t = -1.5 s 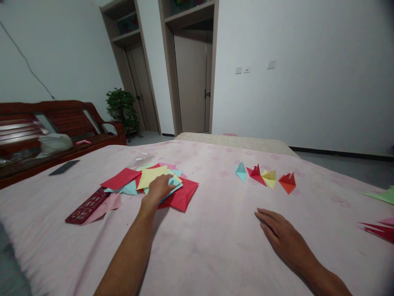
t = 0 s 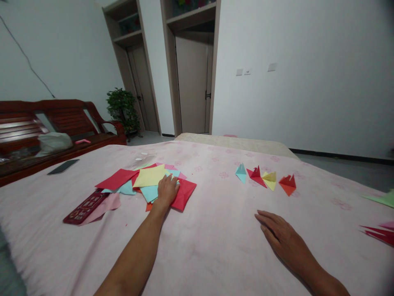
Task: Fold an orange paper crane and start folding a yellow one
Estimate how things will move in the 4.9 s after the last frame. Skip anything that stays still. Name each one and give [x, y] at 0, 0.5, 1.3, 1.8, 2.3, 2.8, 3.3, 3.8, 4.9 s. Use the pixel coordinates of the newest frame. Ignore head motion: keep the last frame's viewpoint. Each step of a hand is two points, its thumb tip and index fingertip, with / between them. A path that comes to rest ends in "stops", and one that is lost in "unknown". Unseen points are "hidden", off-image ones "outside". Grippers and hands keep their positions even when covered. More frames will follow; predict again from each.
yellow origami paper square: hidden hidden hidden [211, 195] [235, 220] [246, 229] [249, 233] [248, 221] [246, 221]
left hand: [178, 184]/[177, 178] [174, 179]/[172, 179] [171, 179]/[172, 179] [221, 211]/[222, 213] [232, 240]/[240, 222] [229, 224]/[241, 222] [226, 229]/[233, 225] [228, 223]/[227, 227] [225, 221]/[222, 221]
right hand: [263, 227]/[255, 216] [263, 227]/[255, 217] [263, 227]/[256, 217] [265, 228]/[255, 214] [256, 234]/[246, 222] [264, 236]/[249, 226] [271, 244]/[257, 235] [268, 226]/[274, 242] [267, 230]/[279, 240]

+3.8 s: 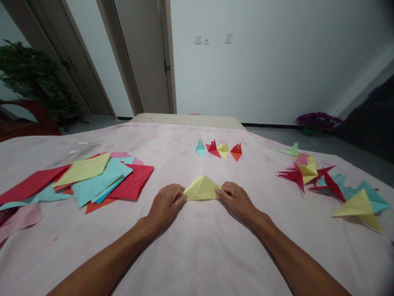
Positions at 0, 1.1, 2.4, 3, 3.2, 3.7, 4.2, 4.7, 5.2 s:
yellow origami paper square: [202, 190] [201, 190] [202, 191] [205, 188] [205, 192] [208, 196] [203, 201] [201, 188] [199, 188]
left hand: [185, 197]/[184, 201] [182, 195]/[179, 197] [180, 226]/[187, 201] [190, 196]/[196, 195] [188, 195]/[191, 195] [190, 204]/[196, 201] [183, 204]/[191, 202] [185, 197]/[186, 198] [182, 193]/[180, 198]
right hand: [218, 189]/[223, 200] [218, 192]/[227, 197] [223, 196]/[220, 192] [221, 201]/[219, 199] [225, 198]/[217, 190] [224, 198]/[217, 200] [221, 204]/[211, 202] [218, 191]/[219, 196] [216, 186]/[222, 191]

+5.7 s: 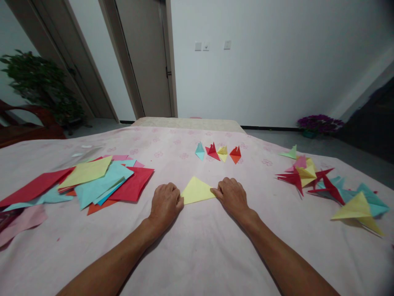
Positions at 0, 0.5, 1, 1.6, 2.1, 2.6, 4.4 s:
left hand: [180, 197]/[178, 201] [179, 196]/[185, 189] [192, 208]/[203, 199] [198, 193]/[200, 193] [201, 197]/[199, 181] [186, 203]/[186, 185] [180, 199]/[183, 198]
right hand: [214, 189]/[221, 192] [213, 188]/[222, 192] [214, 188]/[217, 187] [207, 201]/[205, 202] [206, 205]/[207, 186] [214, 198]/[214, 185] [254, 190]/[259, 187]

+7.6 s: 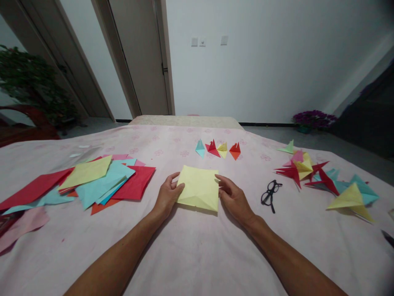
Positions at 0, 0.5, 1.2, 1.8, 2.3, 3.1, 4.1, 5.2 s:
yellow origami paper square: [199, 188] [204, 181] [203, 194] [202, 187] [201, 188] [200, 186] [202, 189] [203, 190]
left hand: [187, 183]/[181, 174] [182, 183]/[183, 181] [189, 203]/[196, 199] [186, 190]/[185, 193] [184, 191]/[183, 192] [205, 210]/[209, 192] [197, 196]/[196, 176] [187, 196]/[195, 196]
right hand: [220, 192]/[216, 176] [218, 188]/[218, 183] [219, 201]/[212, 195] [217, 188]/[222, 192] [217, 188]/[222, 189] [206, 202]/[204, 184] [219, 193]/[213, 191] [217, 200]/[211, 196]

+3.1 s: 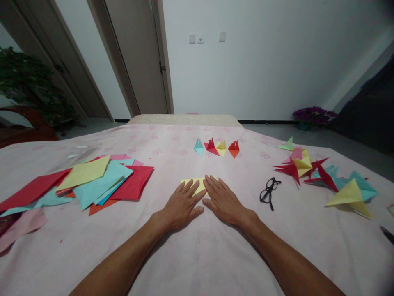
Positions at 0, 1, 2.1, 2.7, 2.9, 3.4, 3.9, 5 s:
left hand: [203, 209]/[207, 191] [195, 195]/[194, 174] [185, 195]/[193, 195] [191, 191]/[190, 191] [190, 186]/[183, 190] [188, 187]/[192, 175] [201, 204]/[204, 186] [190, 190]/[191, 170]
right hand: [204, 200]/[203, 182] [217, 192]/[211, 190] [215, 199]/[209, 195] [218, 191]/[219, 193] [216, 186]/[223, 192] [218, 186]/[217, 174] [205, 199]/[203, 182] [217, 190]/[214, 181]

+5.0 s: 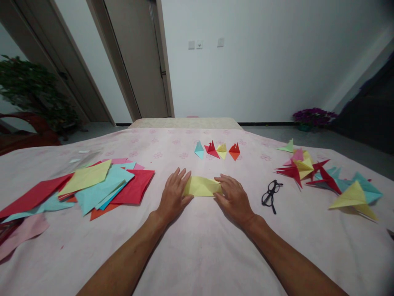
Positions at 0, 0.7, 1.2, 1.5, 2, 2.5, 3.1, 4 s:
left hand: [191, 193]/[191, 173] [185, 188]/[189, 189] [187, 192]/[192, 185] [191, 203]/[196, 197] [188, 196]/[190, 197] [185, 197]/[188, 194] [187, 194]/[188, 193] [186, 191]/[185, 191]
right hand: [218, 193]/[214, 185] [219, 194]/[213, 195] [213, 201]/[209, 199] [210, 202]/[209, 203] [221, 204]/[211, 201] [211, 205]/[209, 203] [212, 190]/[219, 197] [220, 193]/[226, 200]

